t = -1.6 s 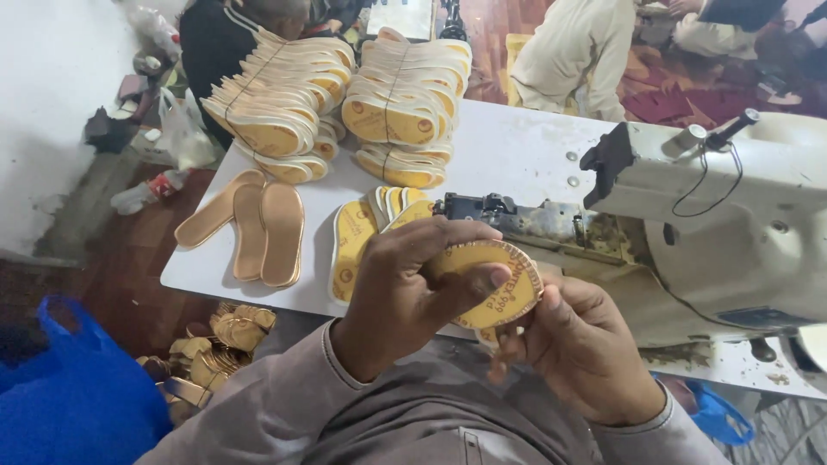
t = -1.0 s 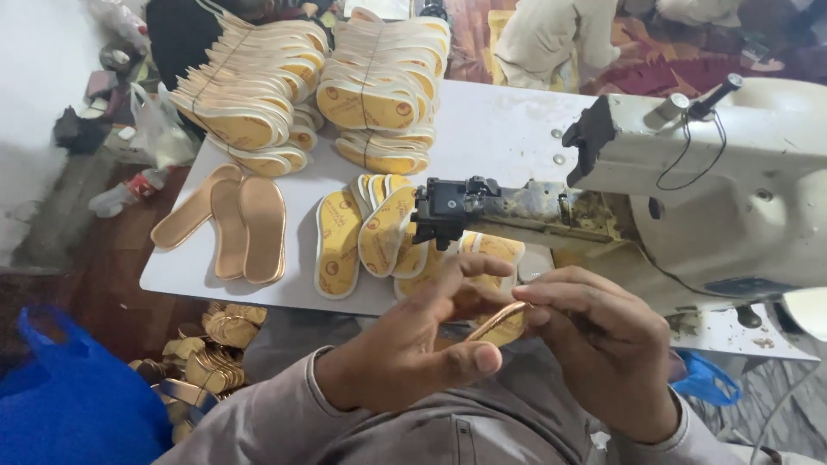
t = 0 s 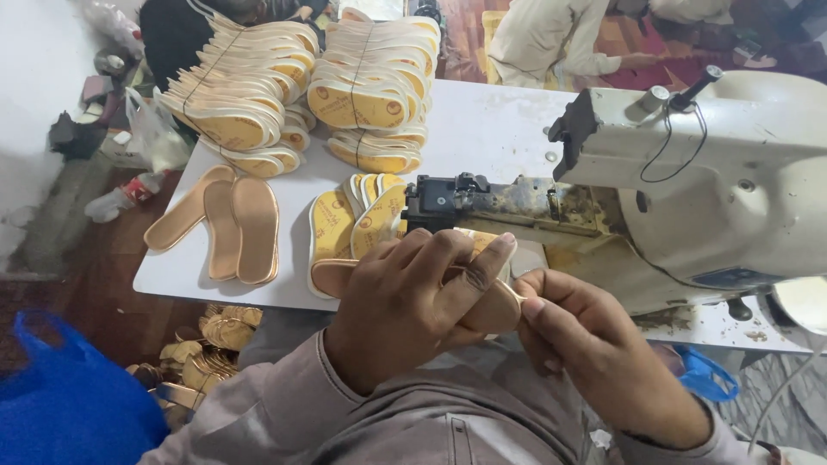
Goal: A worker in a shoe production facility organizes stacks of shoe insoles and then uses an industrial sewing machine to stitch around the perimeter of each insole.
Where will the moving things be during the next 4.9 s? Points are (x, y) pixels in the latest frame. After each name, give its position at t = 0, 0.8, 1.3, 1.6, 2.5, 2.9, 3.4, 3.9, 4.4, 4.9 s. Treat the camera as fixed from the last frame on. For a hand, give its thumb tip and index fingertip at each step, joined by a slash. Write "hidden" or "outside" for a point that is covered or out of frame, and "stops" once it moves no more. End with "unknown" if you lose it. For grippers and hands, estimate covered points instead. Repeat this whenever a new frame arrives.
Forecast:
tan and yellow insole with copper trim: (433, 291) (512, 308) (533, 361) (534, 363) (512, 335) (479, 357) (466, 350) (456, 365) (451, 358) (450, 365)
left hand: (510, 311)/(507, 239) (528, 338)/(524, 284) (577, 339)/(564, 361) (574, 347)/(571, 328) (571, 313)/(570, 309) (540, 331)/(549, 335) (530, 341)/(544, 341) (514, 379)/(542, 383) (506, 379)/(525, 374) (496, 386)/(525, 382)
right hand: (525, 299)/(521, 319) (738, 292)/(722, 288) (817, 356)/(805, 312) (821, 356)/(806, 310) outside (567, 342)/(564, 314) (572, 350)/(570, 345) (530, 387)/(546, 378) (524, 399)/(578, 390) (513, 397)/(549, 388)

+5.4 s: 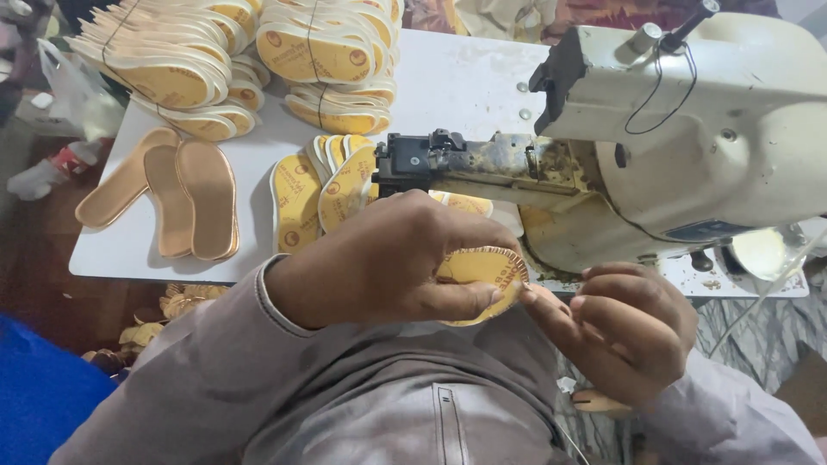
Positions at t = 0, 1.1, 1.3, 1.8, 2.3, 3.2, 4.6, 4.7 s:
tan and yellow insole with copper trim: (472, 282) (451, 269) (451, 268) (443, 262) (364, 167) (369, 170) (385, 243) (342, 274)
left hand: (493, 296)/(513, 255) (478, 270)/(486, 225) (479, 268)/(483, 222) (465, 264)/(469, 220) (389, 135)/(410, 113) (416, 139)/(409, 131) (386, 260)/(396, 246) (350, 256)/(357, 214)
right hand: (529, 281)/(563, 303) (502, 257)/(538, 262) (510, 258)/(517, 259) (503, 268)/(538, 267) (625, 110)/outside (576, 120)/(652, 8) (422, 221)/(424, 216) (411, 244)/(419, 213)

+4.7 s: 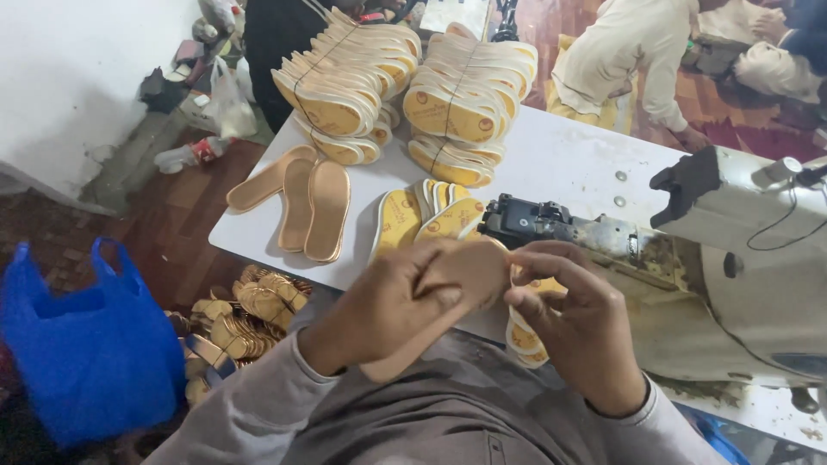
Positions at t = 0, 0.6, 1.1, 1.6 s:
tan and yellow insole with copper trim: (442, 304) (323, 214) stops
yellow insole with white edge: (395, 225) (395, 225) (396, 235) (424, 216)
left hand: (458, 289)/(470, 255) (408, 261)/(378, 211) (391, 244)/(380, 217) (435, 240)/(425, 218)
right hand: (513, 294)/(524, 269) (556, 337)/(554, 336) (530, 351)/(512, 344) (511, 349)/(497, 333)

